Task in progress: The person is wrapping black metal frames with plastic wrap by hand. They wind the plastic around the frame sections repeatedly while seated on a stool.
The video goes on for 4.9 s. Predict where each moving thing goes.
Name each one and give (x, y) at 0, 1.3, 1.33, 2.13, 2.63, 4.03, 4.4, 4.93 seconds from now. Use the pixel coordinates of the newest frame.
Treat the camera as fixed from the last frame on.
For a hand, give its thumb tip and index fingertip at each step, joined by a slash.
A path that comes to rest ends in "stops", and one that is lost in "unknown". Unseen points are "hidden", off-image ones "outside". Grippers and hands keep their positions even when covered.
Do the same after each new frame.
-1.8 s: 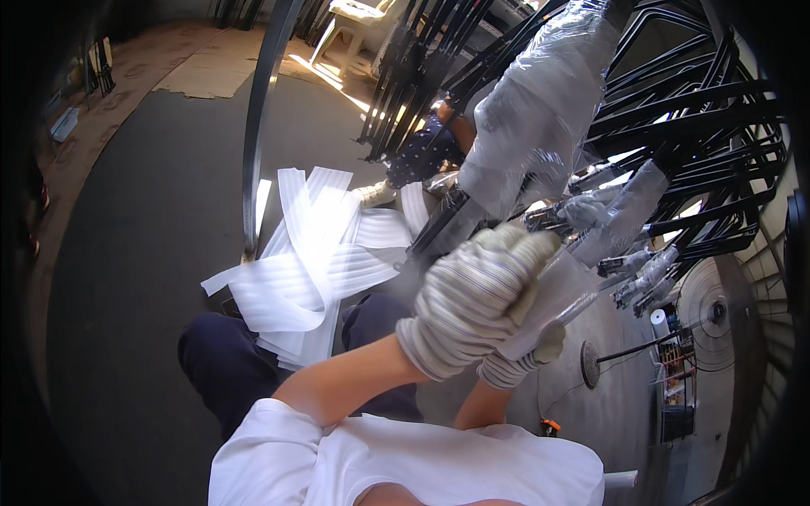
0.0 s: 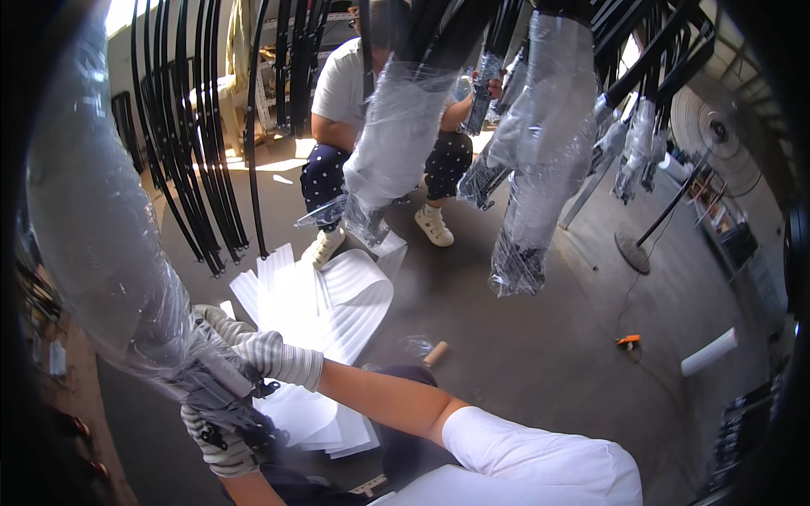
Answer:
roll of clear plastic wrap: hidden (233, 433) (235, 434) (369, 422) hidden (237, 459) (272, 490) (306, 424)
bundle of black metal frames: (120, 272) (141, 264) (136, 274) (184, 278) (207, 243) (219, 344) (213, 423) (220, 434)
left hand: (211, 412)/(179, 382) (242, 449)/(195, 396) (243, 451)/(195, 397) (257, 402)/(263, 308) (254, 368)/(237, 337) (185, 475)/(217, 401) outside/(223, 456) (195, 473)/(192, 441)
right hand: (199, 365)/(181, 320) (234, 373)/(219, 287) (241, 370)/(221, 289) (421, 412)/(320, 360) (288, 299)/(268, 273) (207, 354)/(196, 302) (247, 446)/(218, 403) (332, 417)/(280, 392)

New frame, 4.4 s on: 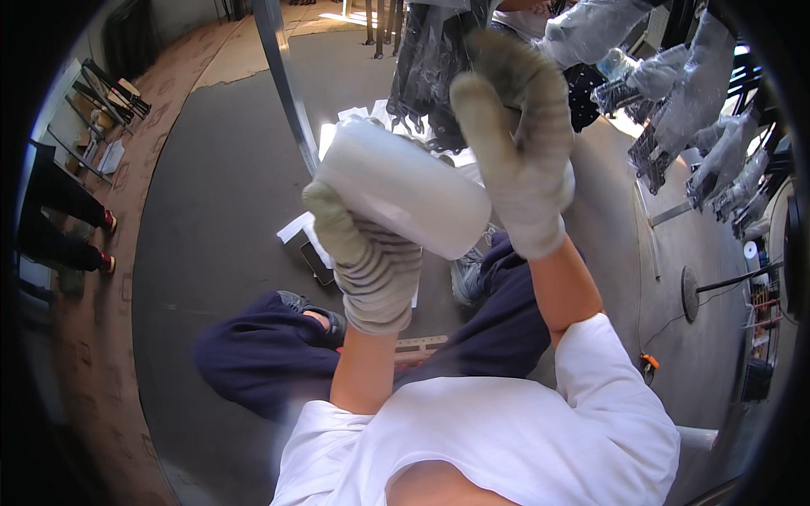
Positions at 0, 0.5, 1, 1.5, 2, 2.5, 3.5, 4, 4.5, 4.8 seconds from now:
roll of clear plastic wrap: (405, 187) (493, 136) (481, 132) (471, 128) (460, 153) (479, 145) (466, 245) (163, 180) (317, 65) (284, 96)
bundle of black metal frames: (437, 57) (430, 72) (425, 87) (396, 88) (402, 53) (389, 56) (420, 76) (379, 77) (408, 26) outside
left hand: (288, 201)/(361, 139) (316, 131)/(343, 103) (411, 160)/(442, 101) (348, 100)/(375, 90) (399, 115)/(397, 81) (340, 109)/(375, 101) (452, 301)/(418, 208) (232, 220)/(118, 182) (305, 133)/(322, 74) (305, 123)/(271, 78)
right hand: (443, 103)/(472, 38) (522, 142)/(498, 89) (525, 117)/(523, 74) (434, 96)/(442, 62) (441, 136)/(415, 109) (479, 154)/(462, 128) (467, 315)/(495, 181) (450, 73)/(399, 37) (422, 78)/(411, 61) (423, 51)/(397, 38)

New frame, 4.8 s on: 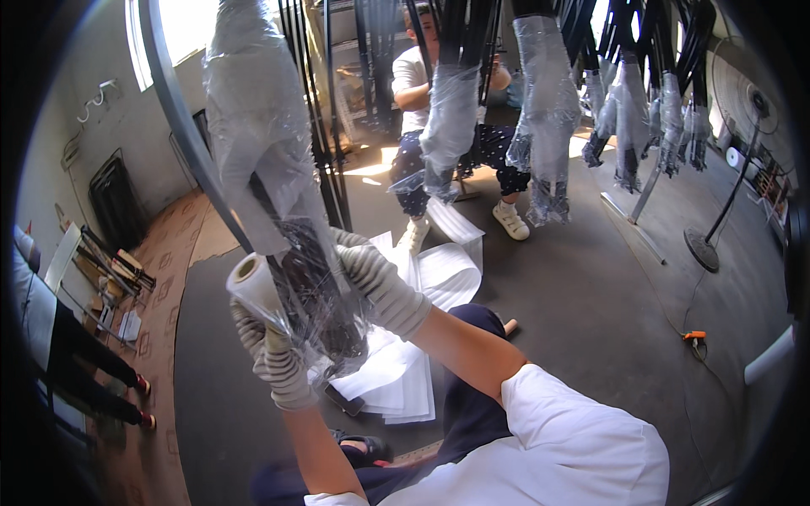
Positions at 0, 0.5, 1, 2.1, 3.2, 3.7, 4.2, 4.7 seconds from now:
roll of clear plastic wrap: (259, 291) (315, 215) (356, 206) (327, 344) (453, 370) (382, 418) (238, 384) (230, 387)
bundle of black metal frames: (272, 177) (253, 166) (279, 142) (283, 166) hidden hidden hidden hidden
wooden folding stool with red seat: (415, 457) (415, 457) (415, 457) (415, 457) (415, 457) (415, 457) (388, 460) (421, 455)
left hand: (275, 307)/(249, 277) (284, 261)/(289, 240) (343, 266)/(327, 235) (295, 268)/(308, 237) (371, 427)/(374, 421) (402, 432)/(379, 411) (223, 375)/(240, 382) (206, 383)/(230, 380)
right hand: (320, 243)/(306, 237) (318, 238)/(315, 212) (335, 228)/(348, 205) (348, 382)/(305, 294) (480, 338)/(424, 358) (378, 402)/(373, 394) (399, 467)/(403, 451) (425, 480)/(423, 484)

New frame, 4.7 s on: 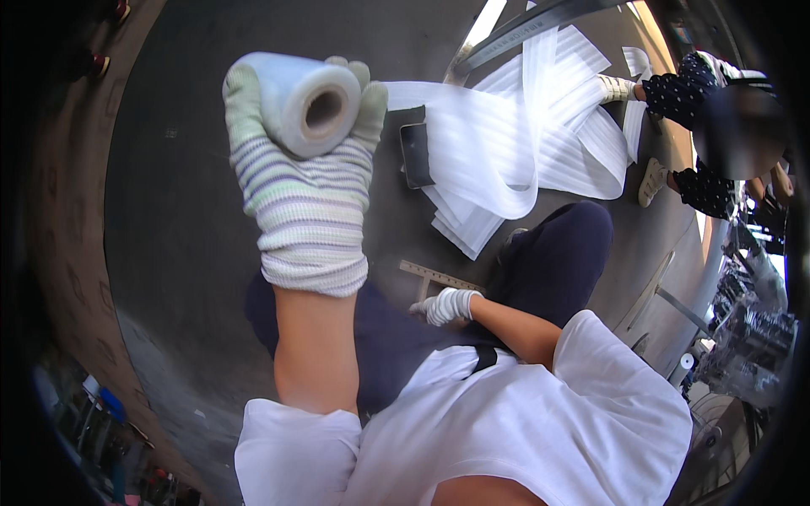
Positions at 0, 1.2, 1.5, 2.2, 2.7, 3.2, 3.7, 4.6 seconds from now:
roll of clear plastic wrap: (297, 101) (190, 430) hidden hidden hidden hidden hidden (639, 29)
wooden folding stool with red seat: (433, 288) (397, 302) (199, 196) hidden hidden hidden (698, 12) outside
left hand: (230, 73)/(301, 72) (208, 504)/(217, 368) unknown
right hand: (420, 322)/(411, 320) (414, 412)/(411, 395) (224, 397)/(222, 335) unknown

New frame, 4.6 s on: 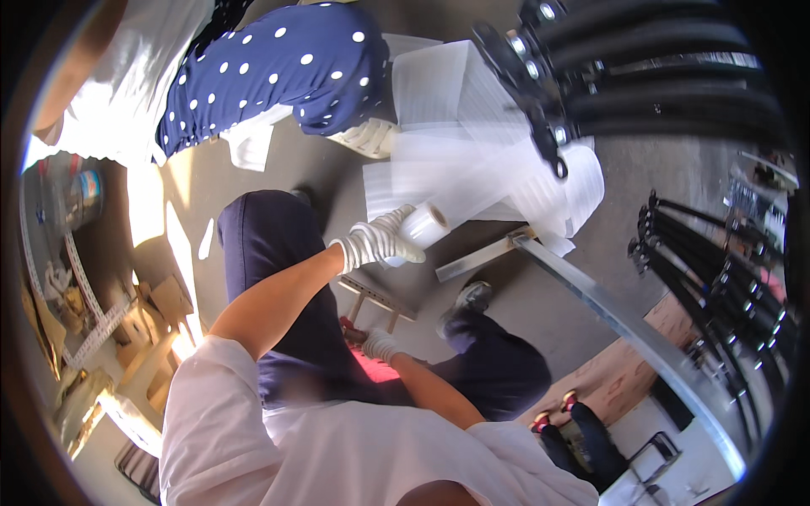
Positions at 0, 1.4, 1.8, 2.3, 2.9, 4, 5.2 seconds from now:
roll of clear plastic wrap: (415, 233) outside outside outside hidden outside (598, 476)
bundle of black metal frames: (715, 285) (715, 285) (715, 285) (715, 285) hidden (656, 421) (684, 475)
left hand: (421, 262)/(416, 215) outside unknown
right hand: (345, 340)/(351, 339) outside outside outside outside unknown

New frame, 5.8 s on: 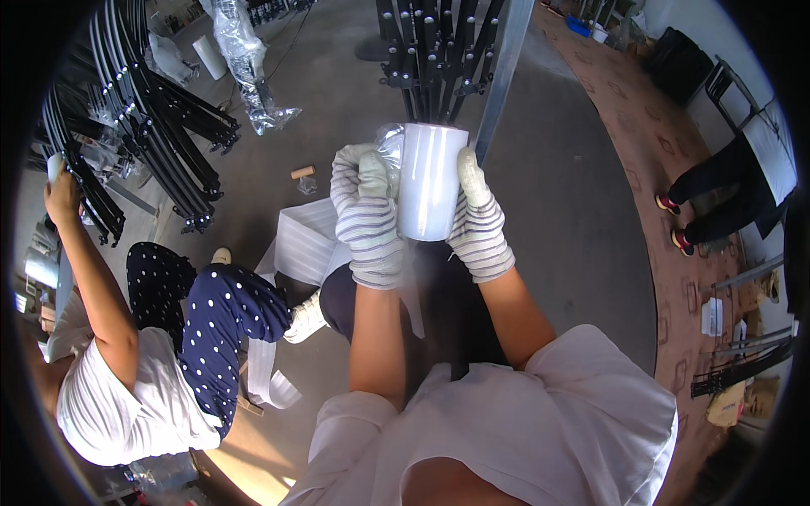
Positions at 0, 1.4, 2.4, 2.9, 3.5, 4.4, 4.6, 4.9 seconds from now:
roll of clear plastic wrap: (429, 181) (450, 151) (424, 162) (436, 165) (445, 157) (449, 123) (460, 96) (473, 88)
bundle of black metal frames: (437, 51) (437, 51) (449, 29) (437, 43) (447, 55) (446, 28) (443, 20) (447, 8)
left hand: (371, 155)/(380, 153) (380, 137)/(389, 134) (370, 130)/(403, 97) (363, 143)/(371, 128) (374, 124)/(369, 112) (357, 64)/(374, 43) (355, 50)/(361, 50) (367, 47)/(383, 42)
right hand: (473, 151)/(427, 145) (436, 171)/(437, 119) (401, 203)/(415, 136) (410, 204)/(426, 133) (414, 181)/(446, 122) (413, 142)/(472, 75) (415, 101)/(486, 55) (429, 90)/(489, 43)

